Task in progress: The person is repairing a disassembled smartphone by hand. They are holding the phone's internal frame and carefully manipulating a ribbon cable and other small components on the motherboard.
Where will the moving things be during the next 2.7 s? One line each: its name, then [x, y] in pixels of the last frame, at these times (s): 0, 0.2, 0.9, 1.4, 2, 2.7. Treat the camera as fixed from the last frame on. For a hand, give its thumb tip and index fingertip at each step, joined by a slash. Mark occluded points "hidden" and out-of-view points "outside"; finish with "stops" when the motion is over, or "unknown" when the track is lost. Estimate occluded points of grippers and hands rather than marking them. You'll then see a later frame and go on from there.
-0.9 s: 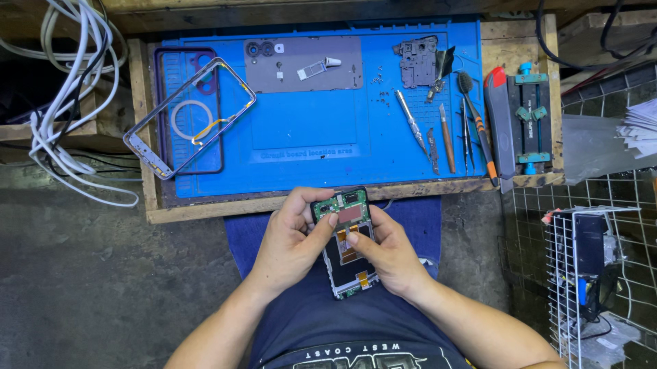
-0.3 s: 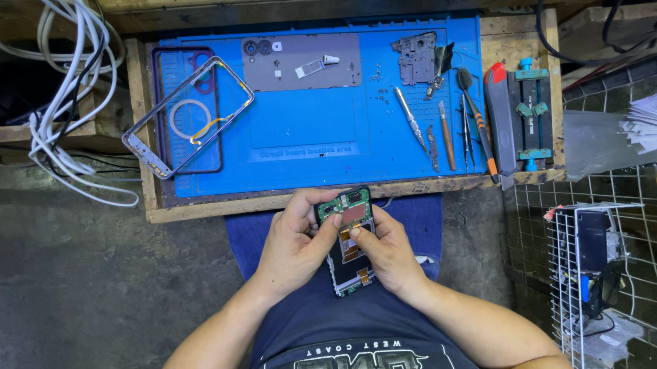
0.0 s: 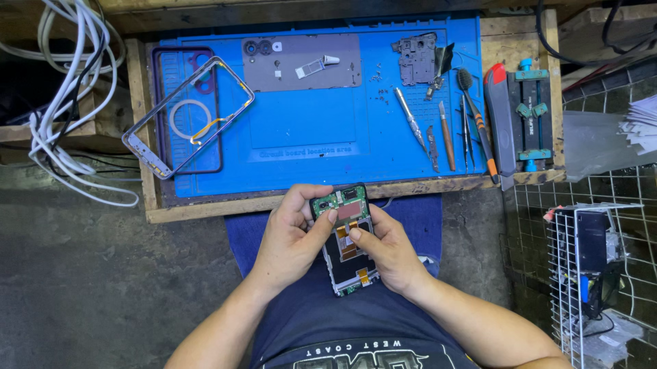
opened smartphone with exposed motherboard: [346, 240] [345, 238] [346, 239] [327, 214] [334, 196] [352, 202]
left hand: [333, 214]/[330, 193] [333, 213]/[330, 192] [334, 213]/[331, 195] [298, 194]/[286, 172] [287, 195]/[281, 181] [316, 222]/[301, 195]
right hand: [353, 231]/[344, 211] [344, 237]/[342, 210] [344, 232]/[341, 211] [367, 252]/[357, 220] [388, 222]/[390, 191] [404, 201]/[421, 159]

